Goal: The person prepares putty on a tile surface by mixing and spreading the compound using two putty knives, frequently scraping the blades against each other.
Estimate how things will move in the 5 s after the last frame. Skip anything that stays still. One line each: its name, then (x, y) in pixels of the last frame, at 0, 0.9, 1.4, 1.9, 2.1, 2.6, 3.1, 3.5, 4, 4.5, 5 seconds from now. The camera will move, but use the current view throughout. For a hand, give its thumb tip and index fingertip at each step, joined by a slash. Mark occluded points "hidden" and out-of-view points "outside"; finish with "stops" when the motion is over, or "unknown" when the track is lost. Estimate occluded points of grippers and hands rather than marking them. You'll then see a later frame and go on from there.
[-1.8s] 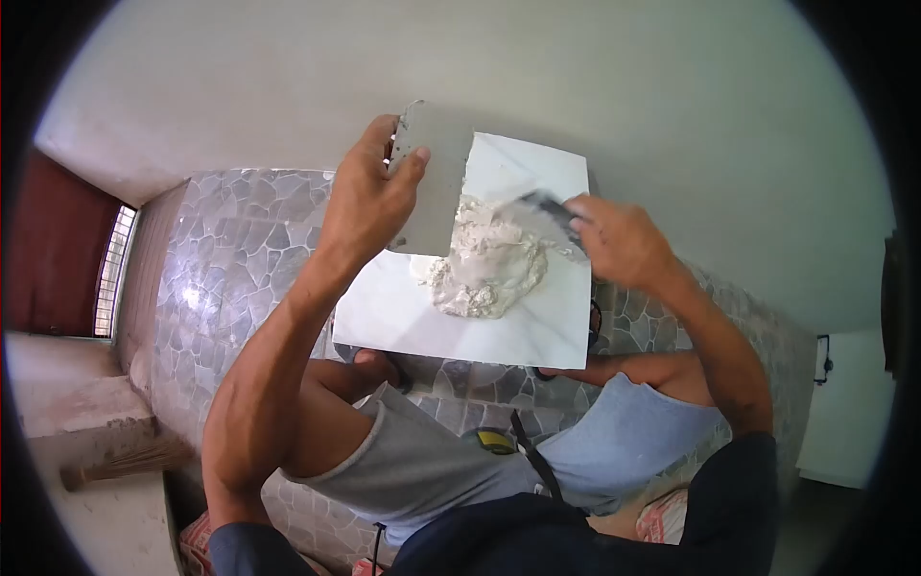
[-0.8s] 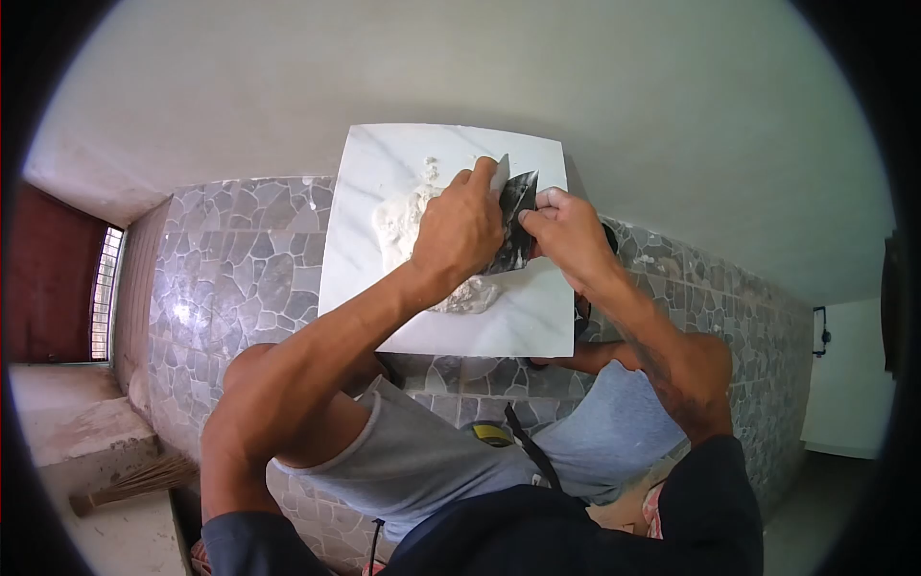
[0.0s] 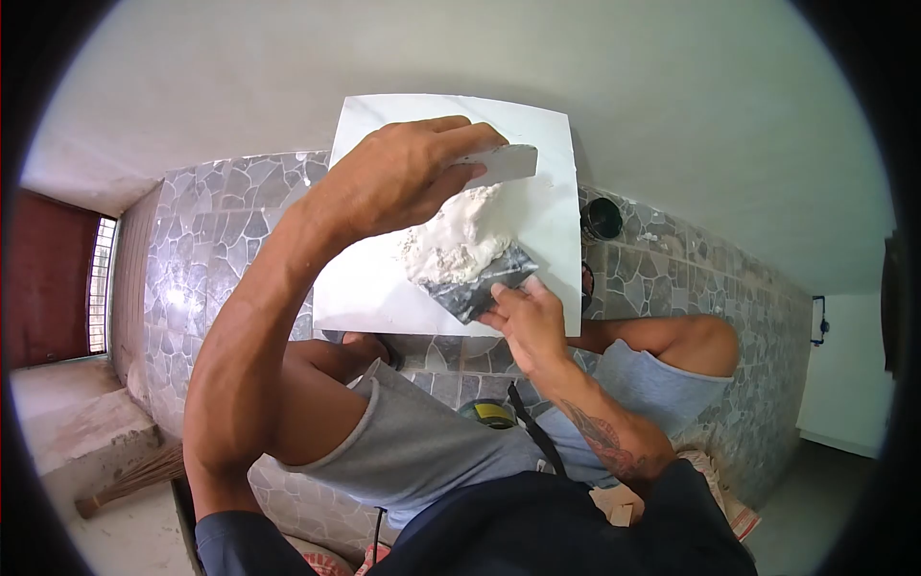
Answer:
plain grey putty knife: (494, 166) (495, 160) (456, 152) (491, 188) (486, 165) (478, 158) (487, 143) (440, 153) (497, 171) (486, 130) (499, 132)
shiny putty knife with black grip: (484, 284) (480, 325) (436, 263) (471, 230) (509, 227) (516, 231) (518, 207) (572, 201) (522, 194) (519, 195) (510, 189)
lump of white putty: (458, 238) (451, 228) (452, 213) (432, 230) (424, 236) (480, 213) stops
left hand: (473, 172)/(491, 146) (477, 166)/(494, 141) (430, 158)/(450, 129) (470, 197)/(488, 173) (465, 172)/(479, 145) (469, 136)/(456, 109) (478, 154)/(469, 129) (432, 129)/(418, 109) (488, 149)/(474, 132) (481, 140)/(468, 121) (495, 156)/(483, 134)
right hand: (495, 285)/(493, 272) (488, 340)/(486, 327) (440, 273)/(433, 269) (475, 227)/(466, 222) (528, 235)/(517, 224) (531, 221)/(522, 216) (539, 204)/(529, 197) (585, 193)/(578, 190) (518, 180)/(510, 180) (539, 192)/(530, 197) (504, 193)/(495, 193)

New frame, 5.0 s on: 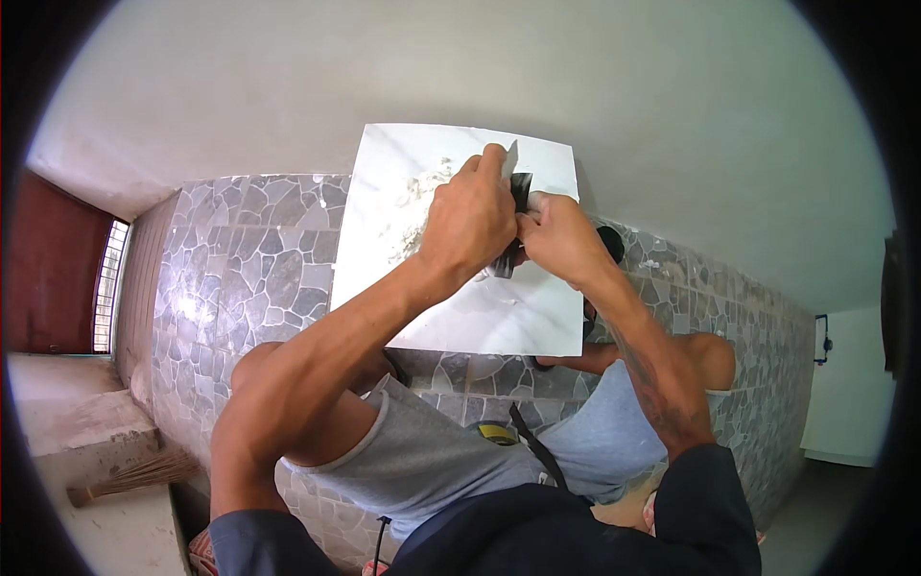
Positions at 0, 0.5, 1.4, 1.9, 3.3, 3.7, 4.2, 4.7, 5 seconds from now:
plain grey putty knife: (509, 164) (468, 181) (508, 191) (525, 175) (499, 188) (514, 191) (514, 173) (514, 155) (521, 176)
shiny putty knife with black grip: (518, 216) (568, 221) (547, 200) (551, 188) (572, 224) (556, 199) (541, 163) (546, 191) (549, 201)
left hand: (505, 185)/(496, 165) (462, 170)/(454, 148) (498, 195)/(489, 172) (520, 201)/(513, 181) (483, 194)/(478, 171) (503, 206)/(495, 183) (522, 234)/(528, 208) (493, 193)/(493, 170) (505, 205)/(500, 180)
right hand: (513, 219)/(505, 219) (604, 218)/(589, 208) (541, 209)/(534, 227) (534, 220)/(534, 241) (592, 235)/(574, 230) (570, 215)/(563, 229) (547, 192)/(539, 206) (559, 210)/(543, 217) (561, 218)/(545, 218)

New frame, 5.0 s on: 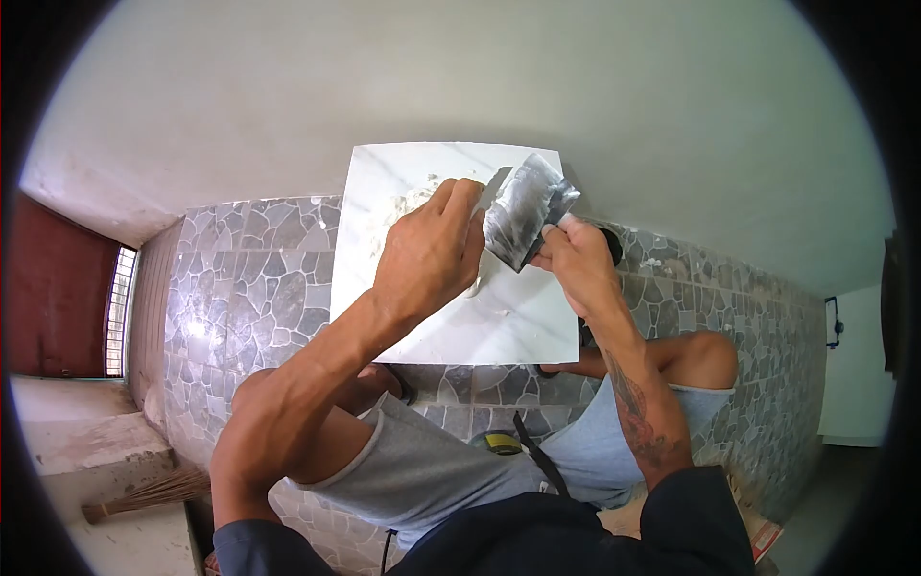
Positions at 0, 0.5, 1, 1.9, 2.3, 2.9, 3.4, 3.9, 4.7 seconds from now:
plain grey putty knife: (492, 190) (473, 194) (478, 189) (462, 231) (476, 234) (456, 215) (428, 217) (411, 214) (422, 211)
shiny putty knife with black grip: (530, 210) (536, 214) (500, 221) (544, 245) (496, 216) (491, 218) (555, 207) (531, 252) (550, 227)
left hand: (478, 220)/(472, 196) (467, 208)/(456, 191) (482, 205)/(473, 189) (424, 250)/(440, 240) (432, 245)/(448, 229) (438, 226)/(449, 202) (420, 208)/(419, 188) (397, 176)/(391, 163) (416, 193)/(410, 176)
right hand: (543, 226)/(527, 227) (557, 225)/(561, 243) (509, 245)/(517, 257) (607, 257)/(587, 236) (556, 217)/(530, 196) (549, 217)/(525, 202) (587, 213)/(578, 204) (558, 255)/(542, 236) (581, 219)/(564, 206)

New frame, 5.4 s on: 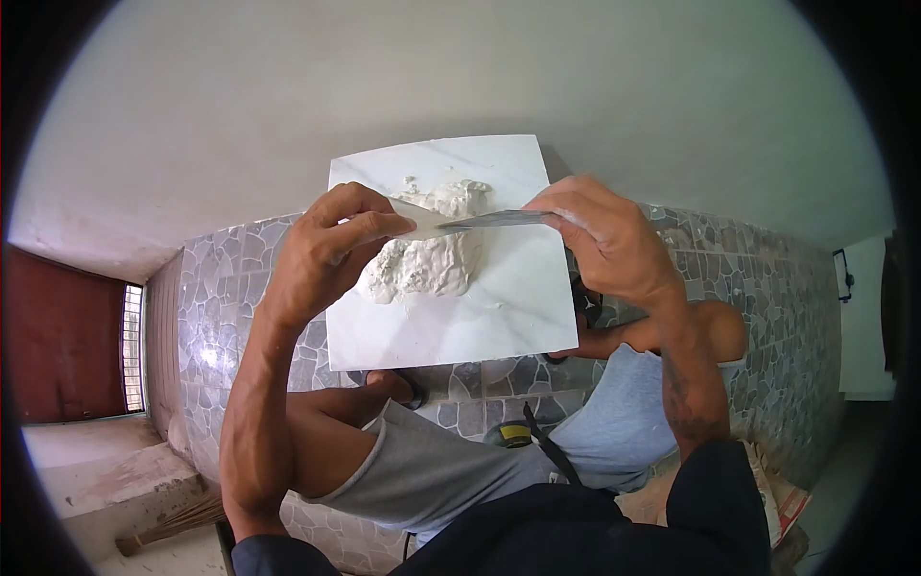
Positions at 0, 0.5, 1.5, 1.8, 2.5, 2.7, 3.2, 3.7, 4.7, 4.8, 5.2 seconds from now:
plain grey putty knife: (420, 220) (388, 195) (385, 236) (388, 239) (387, 256) (392, 254) (441, 201) (382, 216) (383, 226) stops
shiny putty knife with black grip: (497, 220) (468, 206) (559, 315) (570, 313) (474, 306) (470, 292) (464, 263) (480, 286) (489, 267) (499, 277) (486, 283)
left hand: (392, 242)/(406, 225) (362, 206)/(365, 181) (377, 206)/(375, 184) (384, 208)/(383, 186) (388, 220)/(377, 199) (398, 225)/(386, 196) (435, 220)/(428, 193) (378, 194)/(365, 165) (379, 203)/(366, 170) stops
right hand: (553, 218)/(537, 201) (516, 209)/(493, 198) (576, 311)/(571, 297) (583, 308)/(590, 304) (483, 301)/(482, 292) (479, 283)/(475, 275) (466, 250)/(460, 249) (502, 303)/(481, 279) (495, 299)/(488, 281) (497, 306)/(489, 290) (503, 303)/(494, 286)

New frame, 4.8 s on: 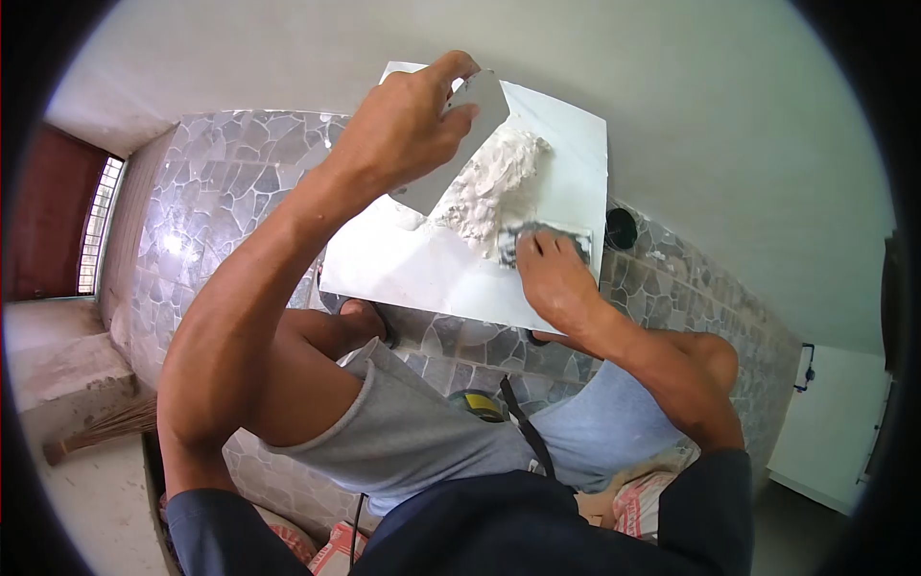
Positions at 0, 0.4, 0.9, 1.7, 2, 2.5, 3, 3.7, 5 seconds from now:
shiny putty knife with black grip: (544, 242) (532, 243) (518, 257) (508, 252) (497, 252) (507, 251) (508, 234) (500, 247) (498, 257)
lump of white putty: (488, 190) (490, 195) (493, 196) (471, 196) (467, 197) (471, 191) (463, 197) (468, 196) (454, 208)
left hand: (475, 110)/(469, 71) (475, 112)/(469, 72) (479, 114)/(475, 74) (472, 109)/(464, 68) (470, 108)/(461, 69) (466, 96)/(461, 53) (465, 100)/(462, 58) (470, 96)/(464, 56) (462, 101)/(456, 59)
right hand: (533, 271)/(529, 252) (543, 270)/(538, 249) (504, 302)/(500, 271) (482, 292)/(484, 272) (473, 289)/(473, 268) (486, 287)/(487, 271) (493, 270)/(493, 252) (482, 279)/(480, 259) (520, 283)/(507, 253)

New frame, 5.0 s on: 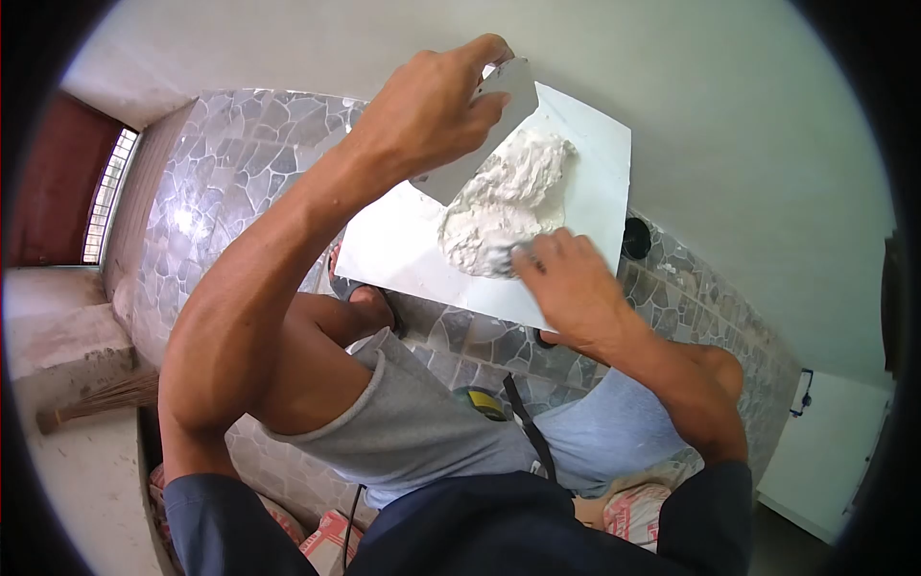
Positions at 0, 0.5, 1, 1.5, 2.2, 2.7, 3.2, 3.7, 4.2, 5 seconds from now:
shiny putty knife with black grip: (521, 256) (569, 234) (539, 239) (536, 247) (523, 238) (545, 264) (537, 261) (555, 242) (578, 224) (599, 197)
lump of white putty: (504, 202) (502, 206) (501, 204) (506, 199) (501, 205) (504, 206) (505, 207) (504, 210) (507, 209) (522, 205)
right hand: (541, 284)/(531, 253) (566, 275)/(561, 248) (550, 276)/(546, 255) (527, 284)/(525, 267) (534, 272)/(531, 253) (537, 295)/(532, 262) (527, 301)/(517, 265) (565, 269)/(560, 249) (573, 252)/(571, 241) (596, 227)/(595, 217)

